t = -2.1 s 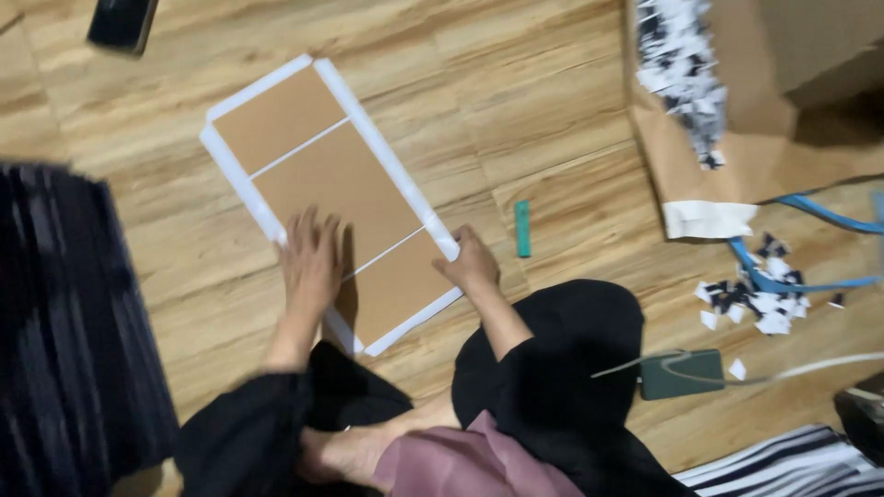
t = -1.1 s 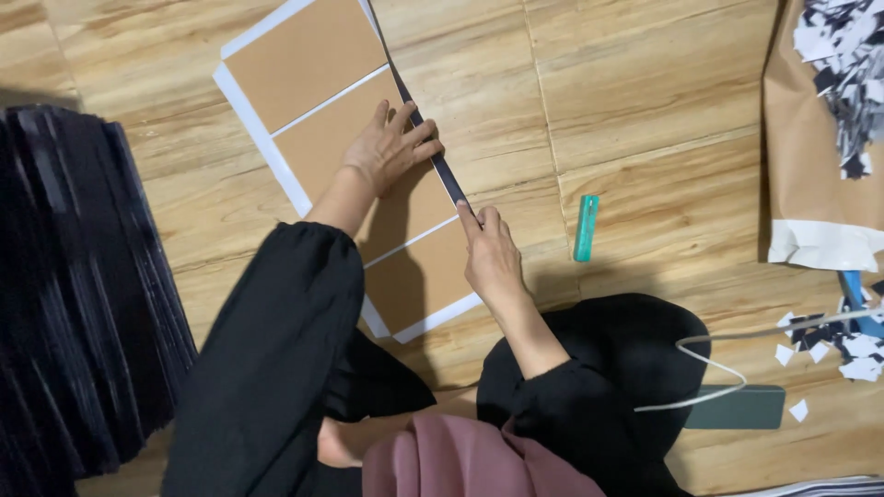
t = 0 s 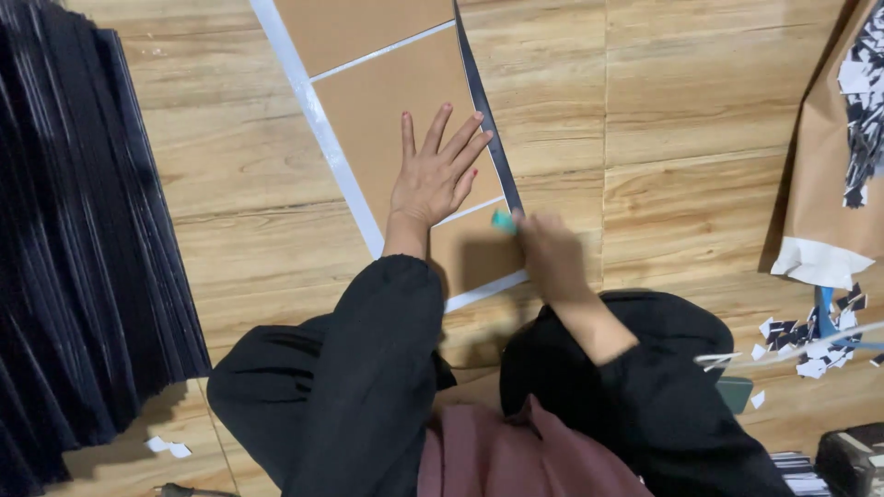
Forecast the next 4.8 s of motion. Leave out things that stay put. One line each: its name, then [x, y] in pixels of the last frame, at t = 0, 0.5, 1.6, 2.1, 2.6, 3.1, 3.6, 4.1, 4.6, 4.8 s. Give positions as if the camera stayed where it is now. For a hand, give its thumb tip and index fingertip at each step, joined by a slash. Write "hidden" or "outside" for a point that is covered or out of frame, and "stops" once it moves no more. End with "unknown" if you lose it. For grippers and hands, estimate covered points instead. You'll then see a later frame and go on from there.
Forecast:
small green plastic tool: [514, 226] [513, 254] [472, 99] [465, 61] [459, 77] outside [415, 5] outside outside [437, 65]
left hand: [473, 173]/[495, 134] [467, 165]/[494, 129] [466, 173]/[489, 133] [468, 173]/[489, 135] [470, 169]/[489, 134] [471, 171]/[492, 132] [471, 168]/[492, 131] [468, 168]/[488, 129] [463, 162]/[480, 123] [462, 166]/[479, 125]
right hand: [516, 236]/[518, 226] [527, 257]/[522, 247] [478, 107]/[480, 89] [474, 82]/[476, 65] [474, 70]/[477, 56] [460, 5]/outside [424, 7]/outside outside [466, 15]/outside [444, 78]/[442, 59]

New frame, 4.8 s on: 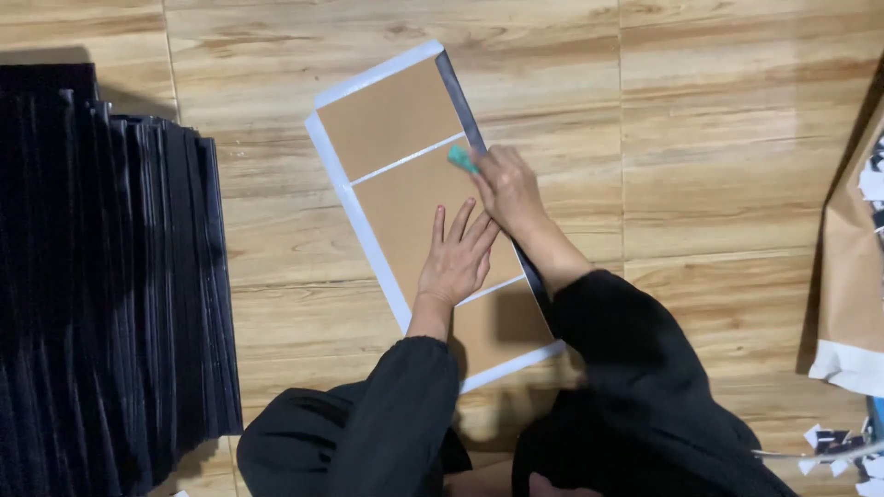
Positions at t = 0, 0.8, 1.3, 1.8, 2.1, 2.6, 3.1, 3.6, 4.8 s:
three-section cardboard panel with paper border: [437, 224] [437, 220] [437, 226] [442, 221] [446, 223] [444, 229] [443, 237] [452, 248] [596, 348]
small green plastic tool: [468, 164] [491, 215] [457, 75] [474, 177] [520, 236] [522, 266] [558, 338] [570, 357] hidden
left hand: [487, 252]/[504, 218] [490, 252]/[496, 221] [489, 253]/[495, 206] [490, 254]/[486, 207] [486, 258]/[505, 215] [483, 260]/[502, 215] [502, 264]/[506, 221] [488, 305]/[518, 237] [454, 293]/[406, 221]
right hand: [473, 177]/[473, 162] [498, 223]/[497, 214] [464, 92]/[461, 70] [478, 186]/[478, 172] [524, 253]/[523, 245] [530, 280]/[527, 271] [570, 344]/[567, 339] [584, 360]/[578, 351] [731, 317]/[655, 298]

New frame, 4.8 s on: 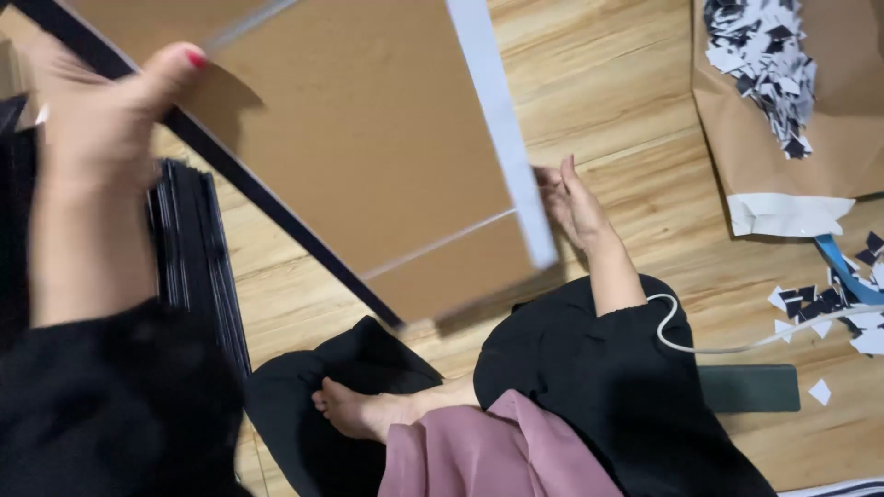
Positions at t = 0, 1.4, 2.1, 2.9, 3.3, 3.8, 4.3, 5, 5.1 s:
three-section cardboard panel with paper border: [366, 131] [385, 203] [386, 204] [379, 196] [385, 205] [384, 208] [378, 207] [373, 202] [373, 201]
small green plastic tool: hidden [576, 193] [576, 193] [478, 199] [470, 224] [463, 223] [409, 138] [410, 171] [422, 160]
left hand: [200, 50]/[151, 3] [409, 219]/[428, 176] [450, 235]/[449, 193] [432, 214]/[435, 187] [434, 226]/[439, 193] [428, 227]/[434, 194] [427, 224]/[432, 189] stops
right hand: [566, 156]/[522, 171] [478, 248]/[467, 212] [484, 246]/[479, 212] [479, 210]/[474, 194] [477, 233]/[474, 219] [474, 225]/[466, 215] [412, 149]/[410, 135] [422, 171]/[417, 160] [427, 168]/[428, 161]

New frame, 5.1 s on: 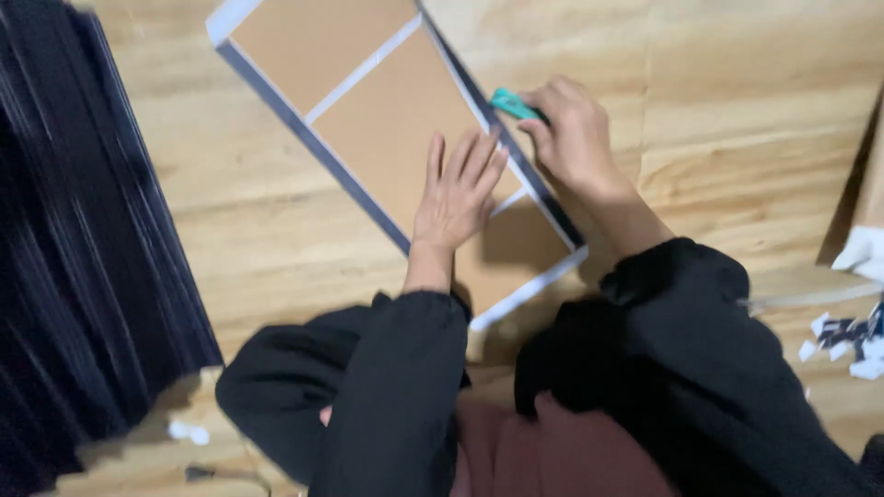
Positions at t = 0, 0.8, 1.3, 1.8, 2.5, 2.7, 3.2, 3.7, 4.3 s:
three-section cardboard panel with paper border: [414, 145] [424, 152] [436, 145] [424, 153] [414, 151] [415, 150] [406, 152] [410, 148] [417, 151]
small green plastic tool: [518, 108] [566, 220] [542, 179] [537, 147] [484, 107] outside outside outside outside
left hand: [483, 189]/[504, 151] [491, 179]/[511, 146] [496, 170]/[516, 133] [447, 111]/[465, 56] [427, 88]/[441, 63] [428, 87]/[436, 71] [429, 83]/[429, 75] [422, 91]/[439, 51] [419, 94]/[429, 46]
right hand: [520, 121]/[519, 104] [578, 213]/[586, 200] [549, 191]/[553, 175] [537, 164]/[545, 145] [488, 106]/[500, 99] [432, 11]/outside outside outside outside

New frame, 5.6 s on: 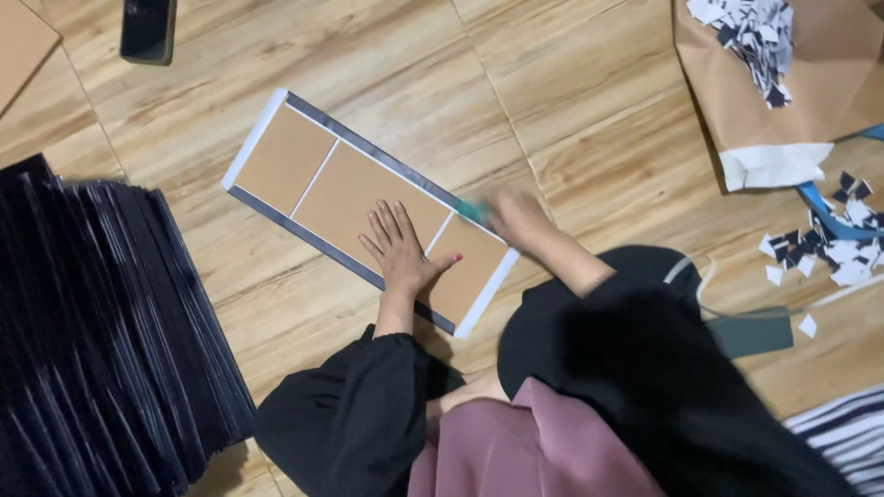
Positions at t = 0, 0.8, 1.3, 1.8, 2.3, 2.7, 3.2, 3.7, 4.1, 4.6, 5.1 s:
three-section cardboard panel with paper border: [373, 214] [370, 227] [374, 218] [395, 177] [375, 222] [365, 236] [348, 260] [346, 261] [336, 259] stops
small green plastic tool: [478, 214] [421, 176] [538, 176] [568, 187] [568, 187] [568, 187] [568, 187] [568, 187] [537, 175] [422, 161] [421, 153]
left hand: [460, 261]/[397, 202] [456, 274]/[385, 218] [398, 286]/[374, 294] [381, 244]/[361, 238] [282, 228]/[285, 199] [425, 244]/[404, 208] [452, 258]/[422, 212] [475, 257]/[467, 197] [468, 255]/[458, 203] [461, 252]/[451, 205] [462, 252]/[451, 206]
right hand: [483, 221]/[480, 207] [421, 195]/[411, 172] [528, 194]/[538, 183] [483, 231]/[487, 225] [506, 166]/[510, 165] [483, 214]/[493, 189] [474, 246]/[470, 196] [475, 246]/[466, 219] [540, 190]/[537, 171] [435, 177]/[428, 157] [434, 166]/[428, 148]

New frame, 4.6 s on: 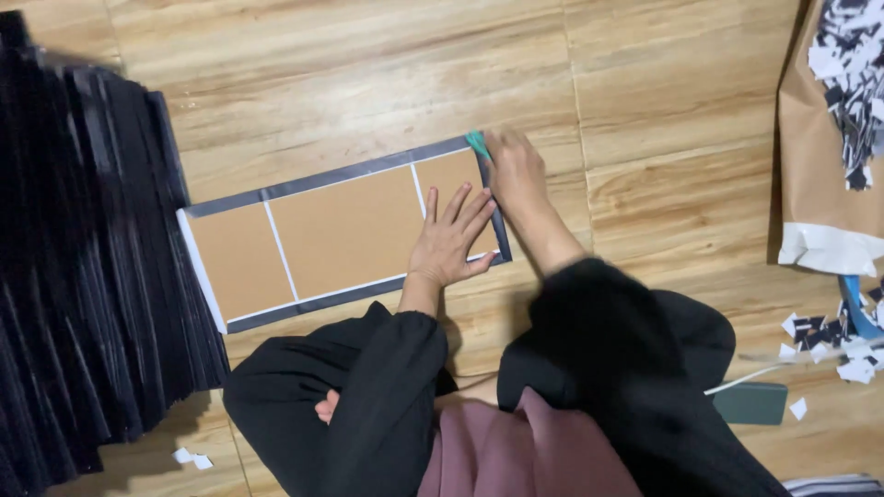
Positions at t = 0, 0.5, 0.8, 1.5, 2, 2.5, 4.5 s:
three-section cardboard panel with paper border: [351, 233] [352, 237] [354, 234] [352, 234] [352, 231] [353, 234] [371, 151]
small green plastic tool: [481, 148] [481, 138] [501, 219] [517, 235] [473, 143] [484, 152] hidden
left hand: [493, 257]/[497, 204] [496, 257]/[498, 205] [497, 256]/[490, 194] [506, 273]/[489, 191] [507, 270]/[475, 185] [509, 270]/[475, 186] [122, 124]/[63, 128]
right hand: [487, 167]/[485, 143] [489, 154]/[488, 133] [509, 234]/[507, 213] [512, 252]/[513, 219] [484, 164]/[473, 140] [497, 172]/[483, 152] [707, 196]/[605, 182]

